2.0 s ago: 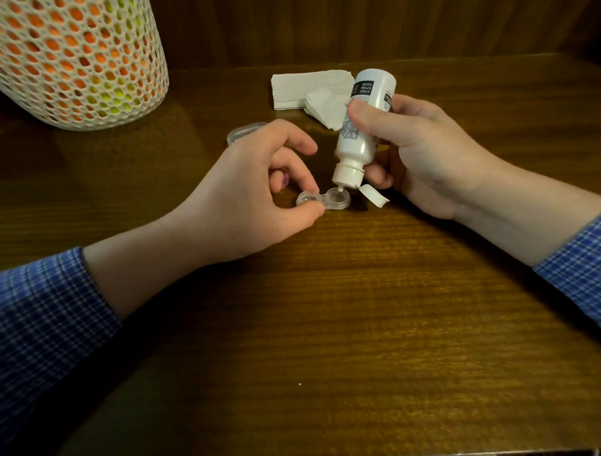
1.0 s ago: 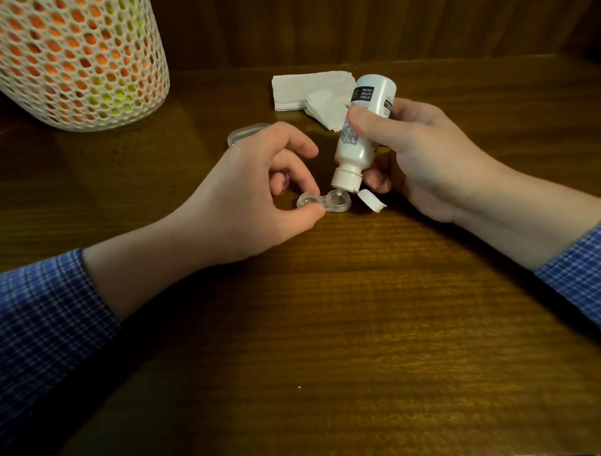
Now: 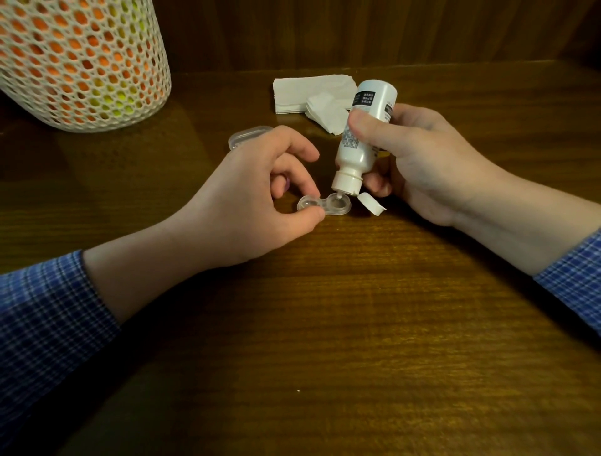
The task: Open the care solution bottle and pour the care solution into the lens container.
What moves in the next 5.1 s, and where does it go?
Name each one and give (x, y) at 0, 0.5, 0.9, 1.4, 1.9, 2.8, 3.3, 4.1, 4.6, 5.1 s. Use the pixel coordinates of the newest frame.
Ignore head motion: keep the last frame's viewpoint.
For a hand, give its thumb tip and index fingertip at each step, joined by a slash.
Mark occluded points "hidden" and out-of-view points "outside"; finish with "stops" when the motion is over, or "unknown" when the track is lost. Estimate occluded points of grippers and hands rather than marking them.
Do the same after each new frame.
white care solution bottle: (363, 134) (391, 126) (407, 118) (401, 124) (383, 138) (382, 136) (382, 136) (382, 136) (383, 135) (389, 130)
clear double-well lens container: (324, 204) (325, 205) (337, 217) (349, 208) (343, 207) stops
left hand: (326, 210)/(321, 156) (343, 219)/(333, 156) (316, 242)/(348, 161) (356, 215)/(349, 135) (345, 211)/(339, 143) (349, 213)/(341, 147) stops
right hand: (349, 117)/(341, 126) (384, 89)/(372, 112) (401, 96)/(376, 123) (398, 98)/(374, 123) (362, 108)/(360, 127) (353, 122)/(352, 139) (356, 119)/(355, 140) (356, 119)/(355, 142) (359, 116)/(356, 143) (365, 110)/(362, 137)

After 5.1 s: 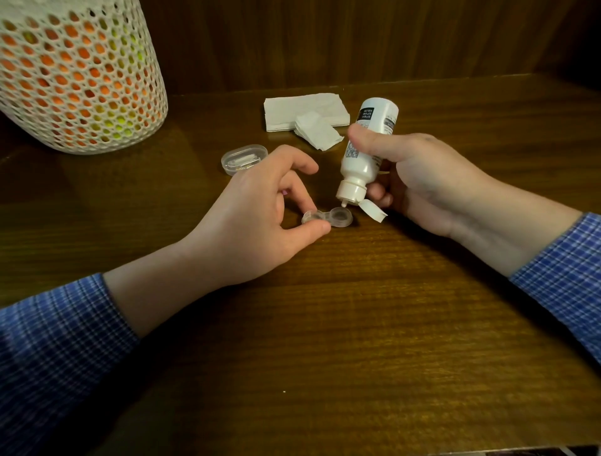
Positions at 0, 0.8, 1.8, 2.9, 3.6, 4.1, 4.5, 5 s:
right hand: (344, 130)/(344, 153) (344, 129)/(343, 155) (342, 135)/(340, 157) (343, 133)/(345, 155) (342, 134)/(344, 153) (351, 119)/(356, 148) (342, 133)/(344, 159) (348, 122)/(348, 152)

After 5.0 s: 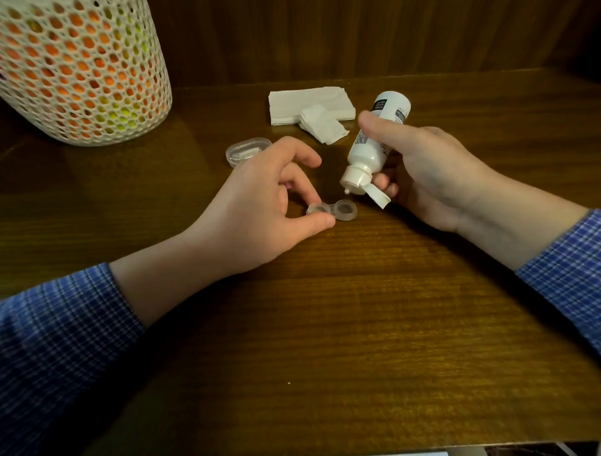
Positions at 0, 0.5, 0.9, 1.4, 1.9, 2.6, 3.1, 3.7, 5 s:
white care solution bottle: (377, 139) (352, 140) (349, 144) (390, 130) (403, 122) (363, 148) (374, 142) (379, 147) (370, 121)
left hand: (336, 218)/(324, 161) (340, 220)/(322, 155) (341, 219)/(321, 157) (338, 221)/(325, 153) (313, 195)/(301, 137) (326, 221)/(314, 152) (326, 219)/(315, 152) (326, 220)/(316, 153) (298, 93)/(311, 71)
right hand: (355, 115)/(354, 146) (329, 119)/(330, 154) (326, 124)/(329, 158) (384, 94)/(379, 115) (397, 96)/(380, 122) (339, 133)/(341, 143) (353, 119)/(350, 142) (355, 129)/(358, 146) (371, 103)/(349, 128)

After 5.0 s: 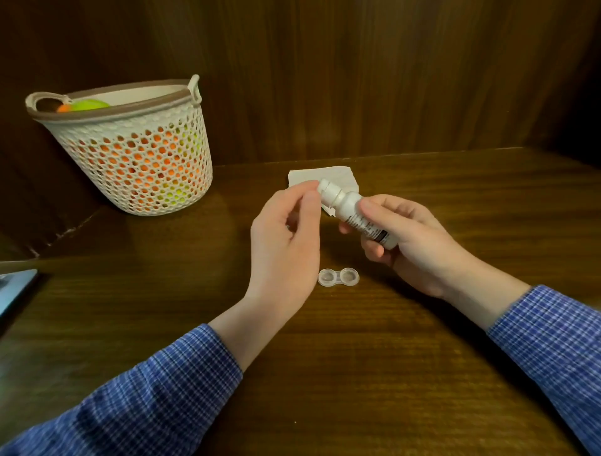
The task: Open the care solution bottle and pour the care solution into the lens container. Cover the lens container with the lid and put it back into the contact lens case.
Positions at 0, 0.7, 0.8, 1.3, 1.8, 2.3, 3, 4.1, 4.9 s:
white care solution bottle: (360, 215) (366, 210) (377, 201) (513, 189) (543, 181) (537, 189) stops
pink round lens container lid: (300, 248) (300, 248) (300, 248) (300, 248) (300, 248) (300, 248) (371, 236) (348, 270) (349, 277)
left hand: (308, 195)/(317, 178) (347, 199)/(335, 161) (366, 181)/(354, 145) (467, 182)/(465, 147) (398, 171)/(399, 157) (269, 249)/(280, 228) (322, 278)/(328, 243) (338, 286)/(335, 238) (336, 284)/(334, 240)
right hand: (360, 202)/(346, 215) (361, 201)/(351, 213) (379, 190)/(362, 207) (502, 197)/(533, 177) (522, 182)/(567, 145) (309, 246)/(295, 225) (368, 247)/(356, 238) (350, 278)/(351, 270) (350, 284)/(351, 278)

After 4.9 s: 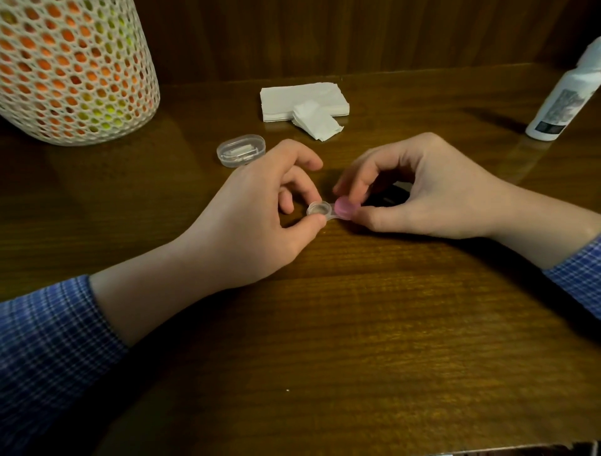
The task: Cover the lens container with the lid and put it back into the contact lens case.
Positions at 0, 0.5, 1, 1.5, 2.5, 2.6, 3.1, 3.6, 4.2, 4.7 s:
clear double-well lens container: (332, 212) (332, 211) (331, 211) (331, 212) (329, 211) (329, 211) (327, 212) (329, 213) (321, 218) (316, 222)
pink round lens container lid: (346, 208) (346, 207) (342, 208) (340, 209) (338, 210) (337, 210) (336, 209) (336, 200) (310, 207) (299, 218)
left hand: (330, 217)/(326, 161) (331, 218)/(328, 162) (330, 218)/(327, 162) (328, 218)/(326, 167) (323, 217)/(322, 172) (323, 217)/(322, 172) (324, 218)/(322, 166) (311, 229)/(321, 157) (320, 224)/(317, 177) (313, 227)/(320, 213)
right hand: (349, 215)/(348, 208) (347, 216)/(343, 212) (349, 217)/(342, 213) (343, 220)/(341, 214) (341, 222)/(339, 216) (339, 221)/(339, 217) (334, 218)/(336, 216) (338, 212)/(336, 192) (319, 244)/(307, 177) (320, 230)/(303, 175)

